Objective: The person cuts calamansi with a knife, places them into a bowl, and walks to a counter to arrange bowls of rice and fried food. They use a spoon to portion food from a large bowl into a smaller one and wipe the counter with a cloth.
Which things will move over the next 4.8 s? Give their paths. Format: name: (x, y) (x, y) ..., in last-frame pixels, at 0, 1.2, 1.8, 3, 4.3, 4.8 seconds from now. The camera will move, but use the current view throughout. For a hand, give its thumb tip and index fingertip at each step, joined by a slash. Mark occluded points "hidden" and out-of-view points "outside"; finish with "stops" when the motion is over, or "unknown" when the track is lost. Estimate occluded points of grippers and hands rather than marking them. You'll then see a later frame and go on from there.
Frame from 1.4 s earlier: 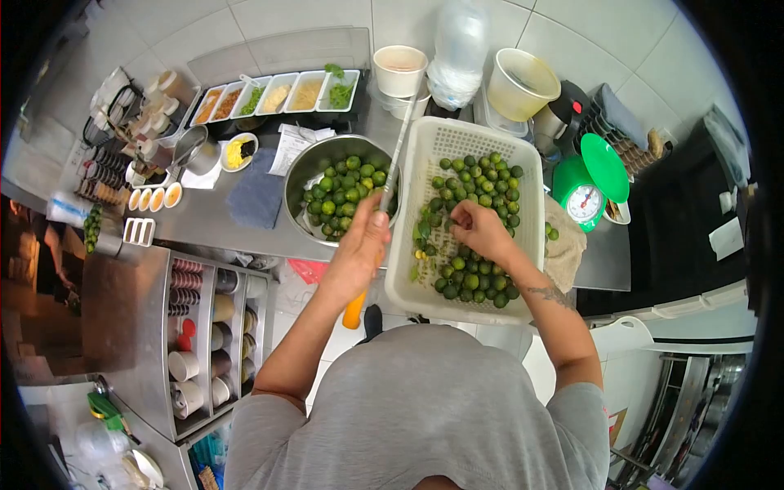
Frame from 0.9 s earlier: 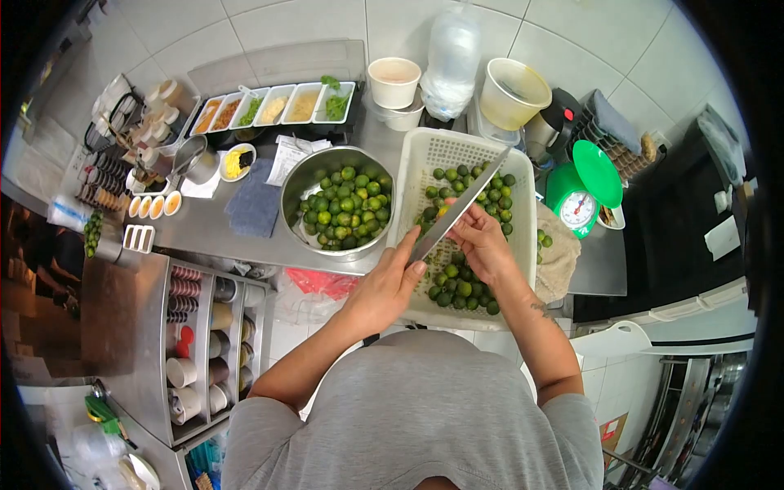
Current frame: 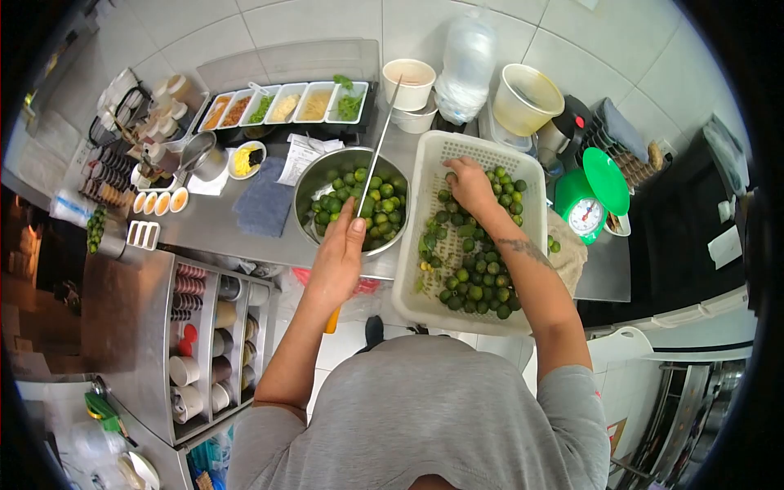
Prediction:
long knife with orange handle: (364, 200) (453, 232) (416, 203) (442, 232) (369, 209) (450, 235)
green calamansi: (450, 176) (470, 218) (412, 228) hidden hidden hidden
green calamansi: hidden hidden hidden hidden (445, 191) (469, 223)
left hand: (358, 221)/(346, 201) (446, 250)/(444, 221) (405, 236)/(392, 211) (444, 239)/(444, 222) (367, 223)/(352, 203) (435, 262)/(426, 225)
right hand: (452, 178)/(446, 164) (480, 217)/(472, 209) (410, 224)/(409, 216) (475, 229)/(461, 219) (447, 198)/(441, 184) (468, 219)/(462, 204)

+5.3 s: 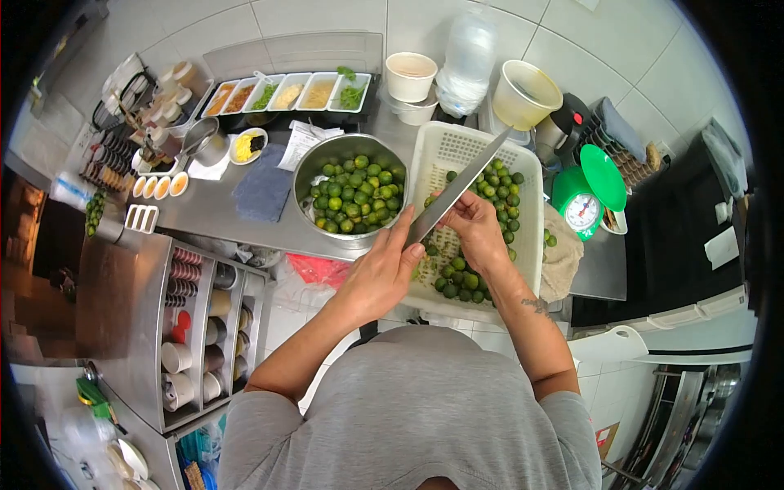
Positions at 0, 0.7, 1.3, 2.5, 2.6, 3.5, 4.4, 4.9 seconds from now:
long knife with orange handle: (432, 217) (360, 173) (414, 190) (448, 209) (444, 199) (422, 221) (437, 220) (358, 181)
green calamansi: hidden hidden hidden hidden hidden (461, 216) (435, 235) hidden
left hand: (417, 246)/(405, 211) (360, 184)/(338, 171) (407, 206)/(404, 192) (440, 230)/(429, 200) (437, 216)/(428, 195) (416, 230)/(412, 211) (431, 239)/(419, 222) (353, 199)/(339, 181)
right hand: (439, 212)/(435, 199) (445, 205)/(435, 198) (445, 214)/(441, 203) (449, 210)/(450, 205) (444, 205)/(444, 200) (470, 218)/(458, 206) (432, 238)/(432, 229) (447, 178)/(445, 166)

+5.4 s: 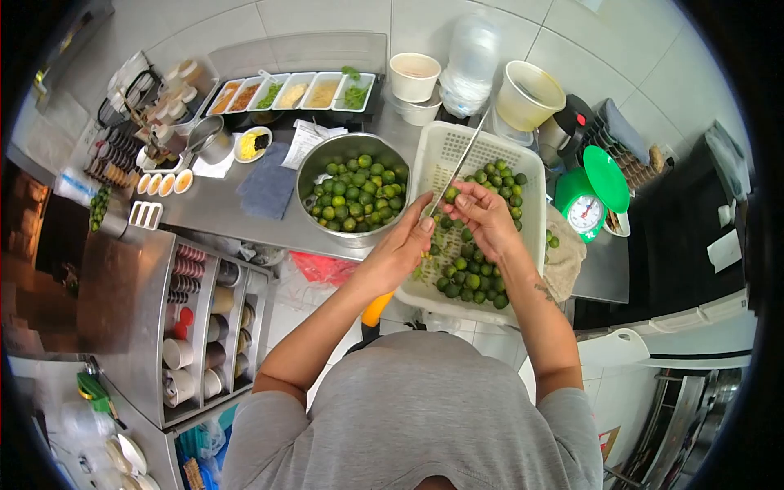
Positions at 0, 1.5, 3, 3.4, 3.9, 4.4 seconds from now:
long knife with orange handle: (431, 213) (342, 192) (451, 231) (451, 235) (451, 233) (381, 195)
left hand: (430, 218)/(430, 202) (343, 196)/(323, 178) (449, 238)/(451, 216) (451, 243)/(444, 211) (441, 259)/(430, 225) (377, 211)/(367, 191)
right hand: (459, 198)/(451, 186) (450, 230)/(444, 215) (476, 222)/(462, 209) (483, 221)/(469, 209) (456, 225)/(447, 216) (467, 185)/(455, 170)

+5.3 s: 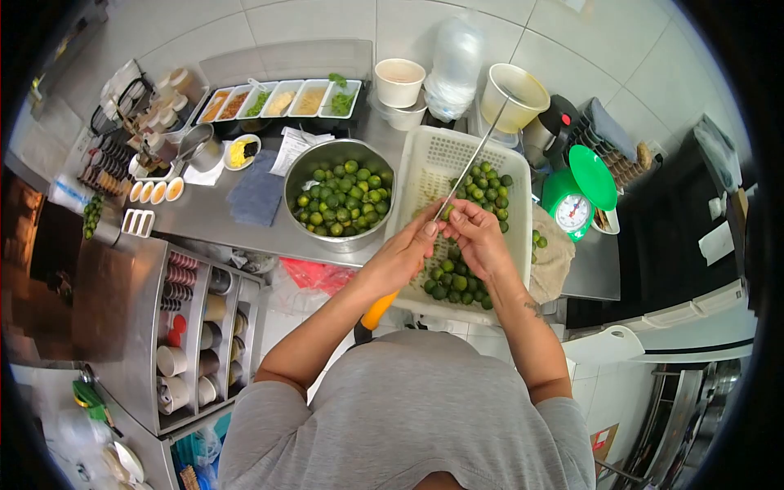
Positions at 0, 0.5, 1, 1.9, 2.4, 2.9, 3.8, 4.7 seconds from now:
long knife with orange handle: (440, 213) (431, 233) (406, 213) (422, 218) (432, 232) (429, 226) (386, 192) (441, 239)
green calamansi: (447, 212) (456, 216) (395, 224) hidden hidden hidden hidden hidden
green calamansi: hidden hidden hidden (446, 201) (449, 208) (452, 214) (368, 200) hidden
left hand: (435, 226)/(439, 210) (423, 252)/(411, 222) (400, 221)/(394, 216) (411, 234)/(409, 210) (428, 241)/(424, 211) (420, 240)/(416, 222) (379, 196)/(368, 188) (429, 254)/(425, 219)
right hand: (454, 214)/(444, 201) (459, 201)/(455, 194) (420, 216)/(412, 209) (451, 206)/(445, 189) (449, 216)/(449, 197) (451, 219)/(452, 210) (450, 221)/(449, 207) (449, 229)/(445, 214)

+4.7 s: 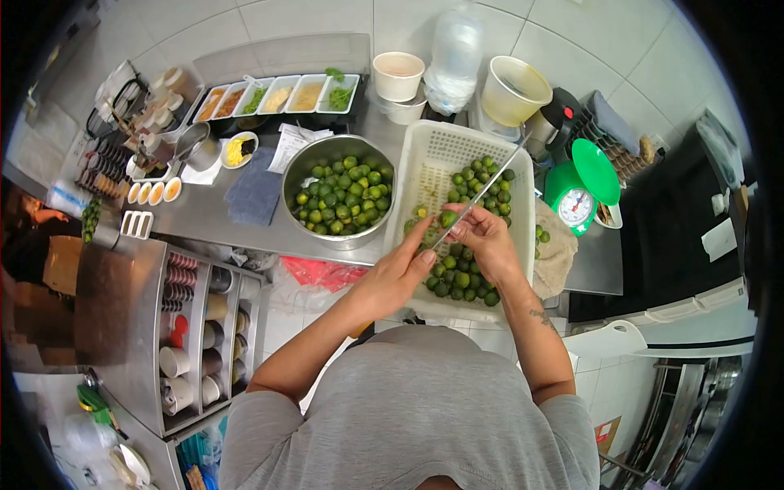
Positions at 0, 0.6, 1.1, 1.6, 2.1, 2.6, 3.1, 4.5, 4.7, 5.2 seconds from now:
long knife with orange handle: (443, 238) (436, 237) (442, 217) (353, 198) (343, 192) (404, 206) (433, 221) (322, 187) (321, 186) (336, 187)
green calamansi: (448, 219) (463, 216) (433, 227) hidden hidden hidden hidden hidden hidden hidden
left hand: (432, 253)/(427, 217) (423, 261)/(415, 233) (435, 233)/(426, 212) (352, 201)/(346, 200) (344, 197)/(344, 188) (393, 228)/(396, 209) (429, 232)/(431, 221) (323, 195)/(323, 186) (321, 192)/(320, 184) (337, 192)/(332, 180)
right hand: (452, 227)/(447, 211) (456, 214)/(457, 206) (442, 223)/(447, 217) (474, 293)/(473, 260) (463, 218)/(459, 207) (463, 214)/(451, 200) (457, 227)/(448, 208) (537, 197)/(535, 188) (535, 196)/(535, 191) (521, 185)/(529, 178)

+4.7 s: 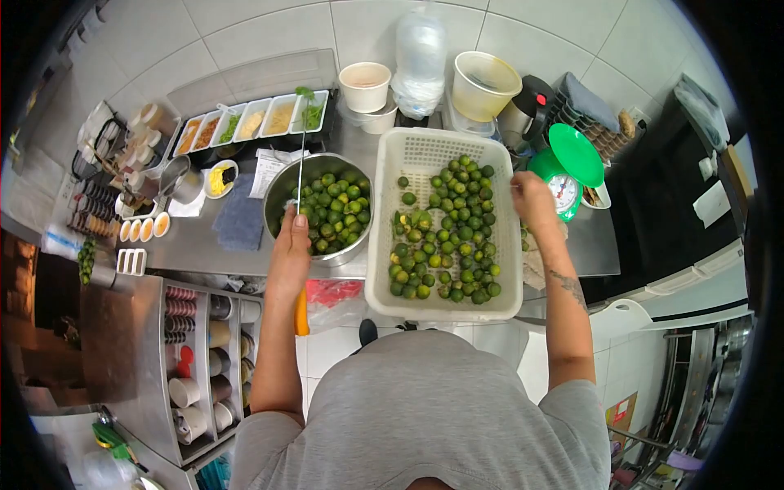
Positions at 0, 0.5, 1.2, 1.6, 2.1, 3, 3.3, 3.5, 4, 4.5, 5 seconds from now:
long knife with orange handle: (299, 208) (313, 209) (344, 206) (370, 228) (410, 235) (321, 199) (344, 195) (392, 207) (421, 221) (405, 205) (313, 205)
green calamansi: hidden hidden hidden hidden hidden (402, 180) (405, 176) (417, 187) (439, 202) (405, 221) hidden
left hand: (299, 215)/(298, 206) (313, 215)/(309, 201) (344, 222)/(338, 204) (367, 249)/(361, 223) (399, 269)/(387, 237) (319, 214)/(310, 200) (336, 219)/(337, 203) (383, 222)/(383, 201) (413, 242)/(404, 217) (400, 230)/(388, 205) (312, 213)/(305, 202)
right hand: (516, 189)/(515, 184) (500, 180)/(507, 172) (437, 226)/(427, 217) (433, 209)/(420, 196) (431, 209)/(424, 196) (404, 180)/(401, 169) (413, 177)/(402, 167) (423, 190)/(416, 179) (446, 196)/(444, 185) (404, 217)/(407, 204) (409, 203)/(406, 188)

